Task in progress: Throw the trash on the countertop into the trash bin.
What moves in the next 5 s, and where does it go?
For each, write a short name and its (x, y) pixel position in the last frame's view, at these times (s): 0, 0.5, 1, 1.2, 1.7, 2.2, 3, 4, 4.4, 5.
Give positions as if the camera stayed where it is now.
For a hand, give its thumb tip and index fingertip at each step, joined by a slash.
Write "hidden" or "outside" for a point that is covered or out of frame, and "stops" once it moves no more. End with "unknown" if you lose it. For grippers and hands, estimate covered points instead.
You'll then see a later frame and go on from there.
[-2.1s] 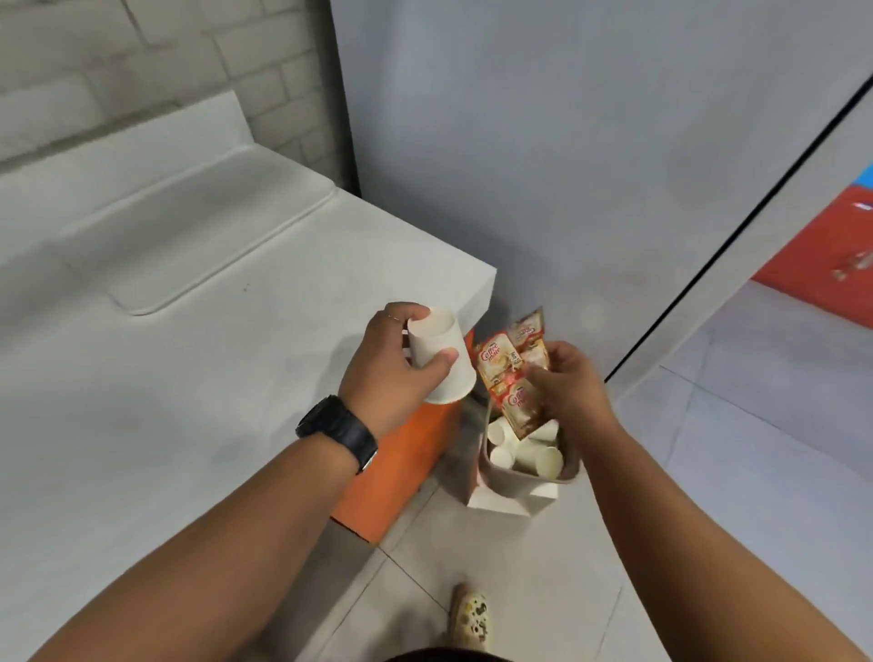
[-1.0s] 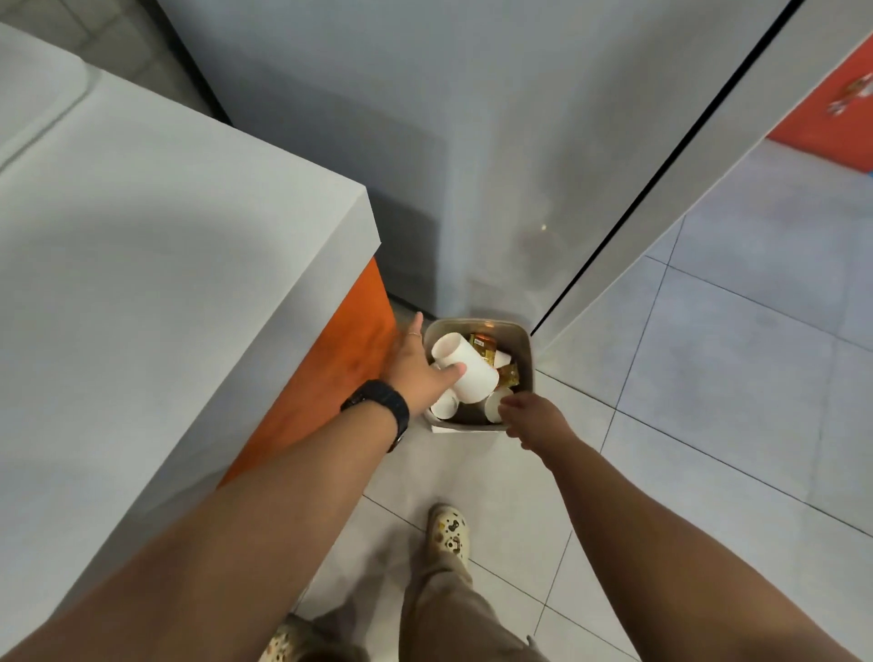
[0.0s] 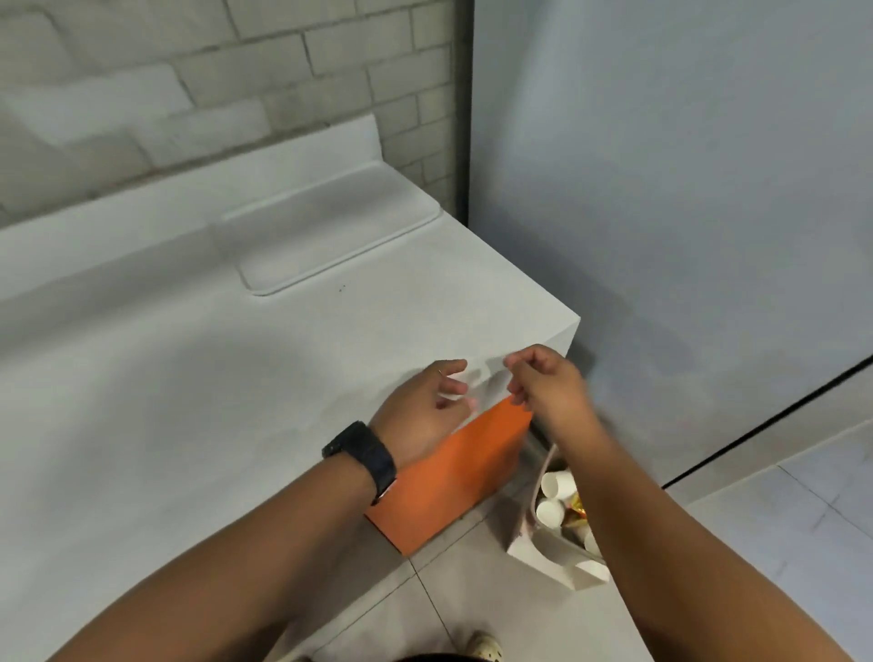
red and gold coffee sachet strip: hidden outside outside outside outside outside outside (329, 384) (519, 421) (505, 485)
white paper cup: hidden outside outside outside outside outside outside (390, 363) (623, 425) (584, 533)
left hand: (475, 398)/(466, 362) (195, 414)/(196, 393) outside outside outside outside outside (259, 383)/(272, 388) (497, 404)/(498, 407) (524, 466)/(518, 472)
right hand: (512, 360)/(507, 371) (267, 386)/(262, 389) outside outside outside outside outside (326, 386)/(352, 331) (611, 414)/(635, 404) (632, 496)/(620, 506)

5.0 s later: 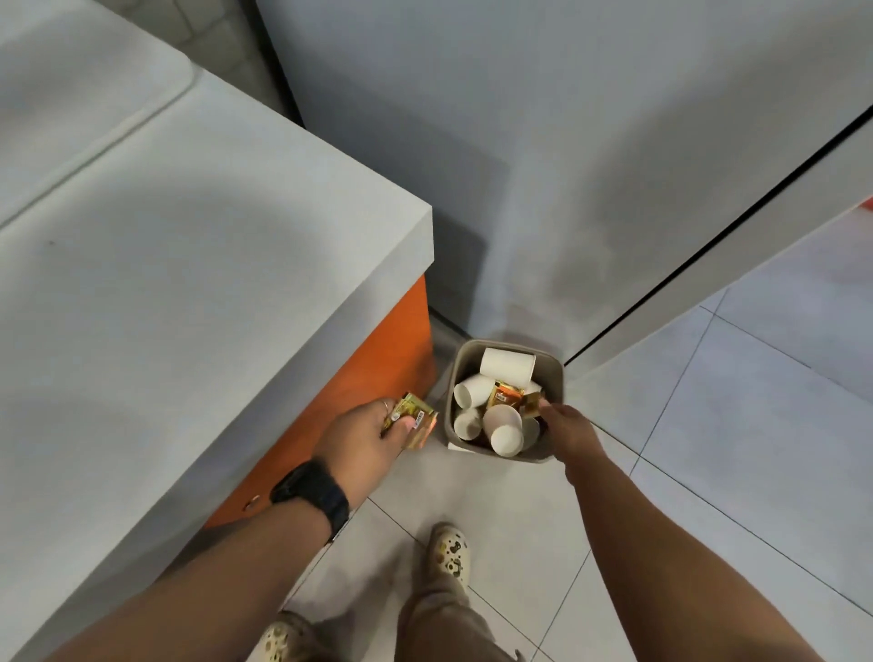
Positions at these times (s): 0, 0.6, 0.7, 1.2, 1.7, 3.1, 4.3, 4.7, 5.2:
red and gold coffee sachet strip: (413, 418) (472, 410) (472, 410) (472, 410) hidden hidden hidden hidden hidden
left hand: (409, 418)/(405, 425) (452, 423)/(433, 388) (436, 418)/(420, 387) (300, 415)/(303, 387) outside outside outside outside outside
right hand: (543, 398)/(533, 409) (551, 397)/(546, 398) (533, 383)/(528, 385) (338, 340)/(333, 358) outside outside outside outside outside/(10, 510)

